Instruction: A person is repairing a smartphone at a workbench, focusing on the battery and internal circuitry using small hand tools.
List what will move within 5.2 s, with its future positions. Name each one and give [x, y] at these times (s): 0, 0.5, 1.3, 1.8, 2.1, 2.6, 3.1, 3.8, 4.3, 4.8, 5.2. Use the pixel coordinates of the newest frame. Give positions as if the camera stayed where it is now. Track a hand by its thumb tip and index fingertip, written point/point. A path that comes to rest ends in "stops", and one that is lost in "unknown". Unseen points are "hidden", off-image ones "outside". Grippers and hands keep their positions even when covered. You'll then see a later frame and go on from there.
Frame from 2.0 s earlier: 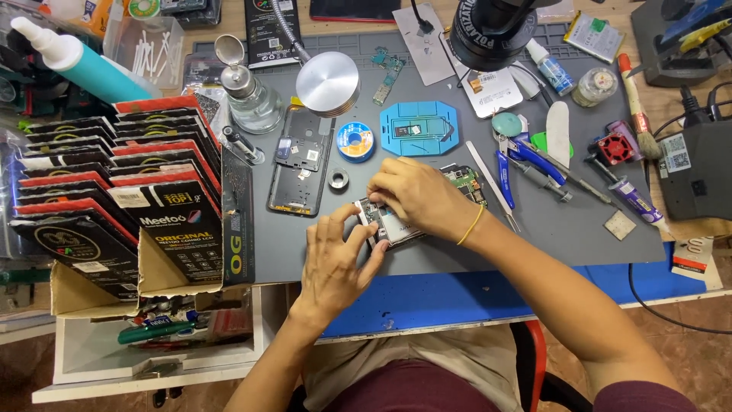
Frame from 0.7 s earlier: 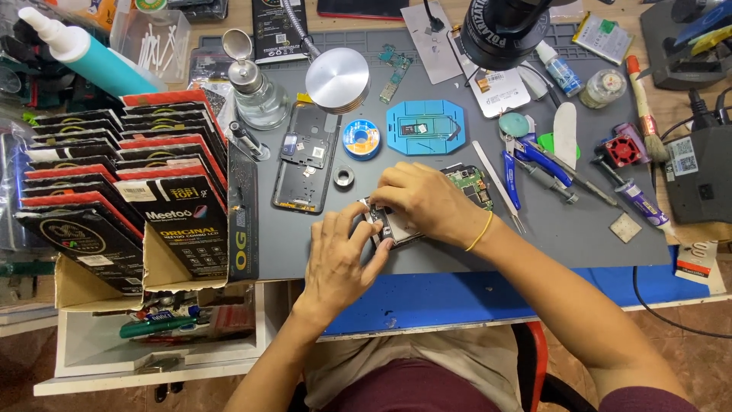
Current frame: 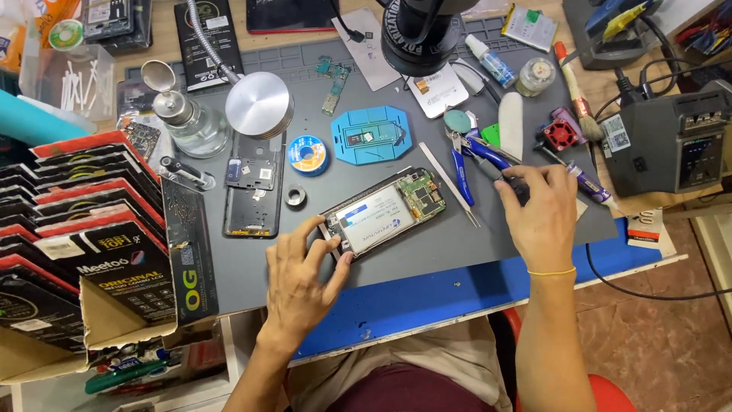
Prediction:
gray precision screwdriver: [514, 183] [518, 171] [335, 197] [326, 200] [323, 211] [315, 216] [318, 216] [317, 215] [269, 215] [251, 208] [280, 199]
flat white rounded strip: [511, 125] [524, 133] [517, 144] stops
right hand: [500, 183]/[510, 177] [511, 173]/[523, 162] [341, 211]/[351, 173] [329, 213]/[332, 178] [332, 220]/[333, 194] [324, 222]/[312, 207] [331, 219]/[316, 203] [327, 218]/[319, 205] [283, 218]/[286, 196] [264, 213]/[264, 191] [293, 202]/[305, 175]

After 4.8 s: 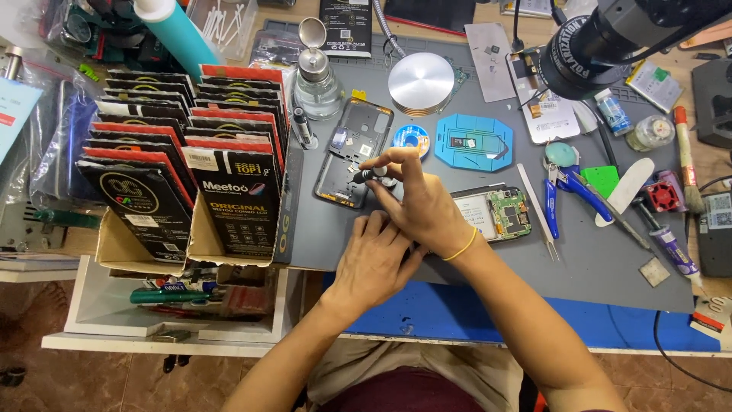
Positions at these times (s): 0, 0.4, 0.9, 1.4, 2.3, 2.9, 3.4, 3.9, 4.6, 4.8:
gray precision screwdriver: [365, 176] [400, 176] [459, 202] [452, 207] [450, 215] [449, 211] [448, 200] [438, 200] stops
left hand: [422, 249]/[414, 234] [428, 246]/[416, 233] [414, 230]/[410, 222] [415, 229]/[413, 226] [414, 230]/[408, 230] [418, 235]/[408, 227] [431, 248]/[423, 223] [432, 252]/[422, 225] stops
right hand: [368, 185]/[382, 165] [405, 183]/[430, 161] [465, 208]/[499, 179] [460, 214]/[495, 184] [456, 225]/[495, 200] [457, 223]/[496, 198] [448, 209]/[468, 180] [442, 205]/[440, 184] stops

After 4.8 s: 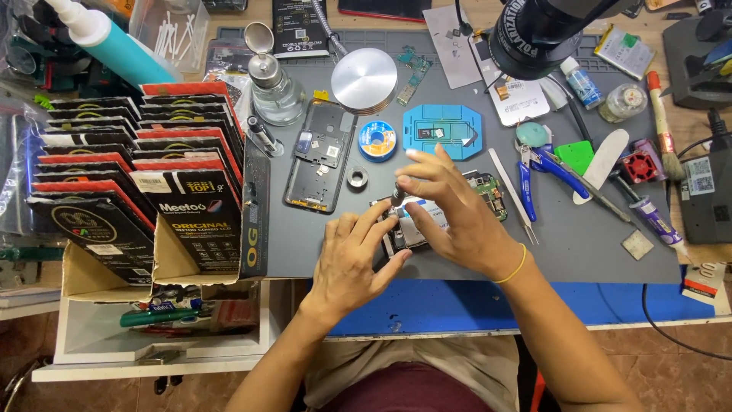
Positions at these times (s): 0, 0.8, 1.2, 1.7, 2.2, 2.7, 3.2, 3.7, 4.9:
gray precision screwdriver: [399, 195] [396, 198] [438, 184] [473, 194] [470, 200] [432, 220] [425, 232] [428, 209] [406, 211]
left hand: [410, 252]/[395, 219] [372, 237]/[394, 234] [353, 222]/[366, 205] [328, 191]/[327, 191] [348, 197]/[348, 195] [371, 219]/[372, 210] [366, 218]/[366, 209] [382, 228]/[369, 194] [379, 235]/[395, 240]
right hand: [404, 205]/[394, 181] [399, 205]/[398, 186] [434, 195]/[465, 165] [474, 203]/[514, 176] [473, 210]/[519, 182] [431, 233]/[481, 212] [418, 245]/[467, 244] [424, 220]/[463, 197] [411, 219]/[402, 196]

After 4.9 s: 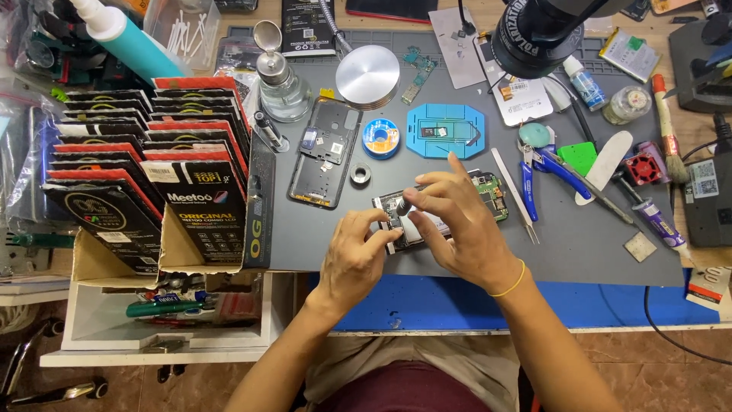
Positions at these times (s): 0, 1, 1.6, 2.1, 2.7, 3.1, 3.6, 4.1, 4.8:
gray precision screwdriver: [406, 206] [407, 204] [449, 202] [450, 203] [429, 208] [426, 210] [428, 210] [427, 229] [411, 234]
left hand: [380, 231]/[396, 236] [380, 232]/[397, 235] [328, 186]/[324, 185] [372, 210]/[363, 199] [378, 217]/[374, 208] [380, 219]/[375, 208] [387, 228]/[386, 204] [382, 258]/[401, 243] [383, 255]/[400, 243]
right hand: [411, 214]/[402, 190] [408, 212]/[408, 190] [449, 211]/[472, 182] [453, 211]/[492, 179] [432, 219]/[473, 187] [426, 222]/[465, 192] [427, 221]/[462, 195] [425, 241]/[439, 213] [414, 245]/[415, 222]

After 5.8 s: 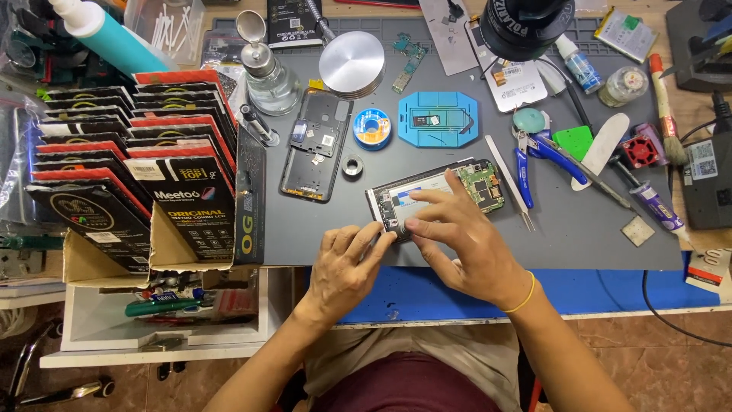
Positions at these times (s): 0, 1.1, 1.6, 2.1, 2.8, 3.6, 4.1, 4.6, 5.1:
gray precision screwdriver: [407, 231] [388, 187] [326, 169] [382, 176] [385, 203] [384, 222] [378, 229] [377, 228] [405, 219]
left hand: [377, 248]/[392, 235] [376, 250]/[391, 236] [376, 253]/[381, 248] [333, 225]/[330, 209] [351, 231]/[351, 229] [365, 239]/[361, 238] [368, 240]/[368, 240] [369, 241]/[370, 239] [373, 242]/[376, 237]
right hand: [414, 236]/[401, 224] [385, 198]/[410, 167] [323, 180]/[334, 157] [385, 182]/[415, 148] [387, 211]/[416, 171] [383, 235]/[401, 195] [382, 240]/[387, 209] [381, 240]/[382, 208] [407, 234]/[414, 199]

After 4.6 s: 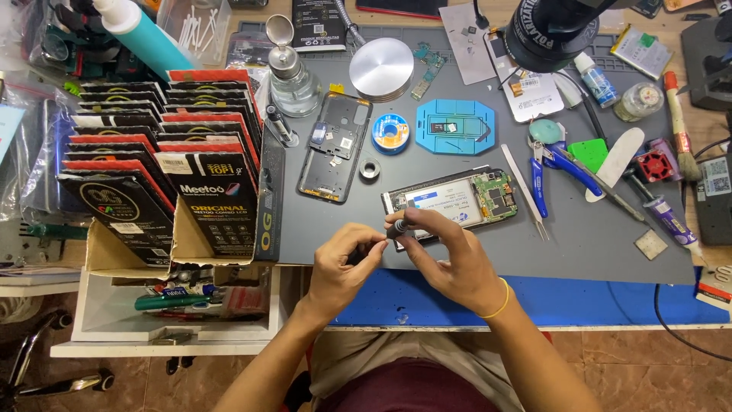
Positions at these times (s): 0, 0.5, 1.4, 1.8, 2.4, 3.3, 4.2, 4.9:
gray precision screwdriver: [397, 229] [424, 221] [423, 231] [420, 233] [423, 230] [418, 235] [414, 235] [360, 178]
left hand: [386, 242]/[387, 240] [390, 243]/[393, 239] [396, 247]/[396, 246] [393, 248]/[391, 248] [396, 247]/[401, 243] [398, 247]/[402, 244] [402, 244]/[404, 233] [379, 245]/[383, 238]
right hand: [399, 241]/[405, 209] [425, 236]/[435, 201] [421, 242]/[450, 203] [417, 244]/[445, 209] [422, 242]/[432, 211] [420, 245]/[409, 227] [421, 240]/[416, 224] [360, 186]/[370, 164]

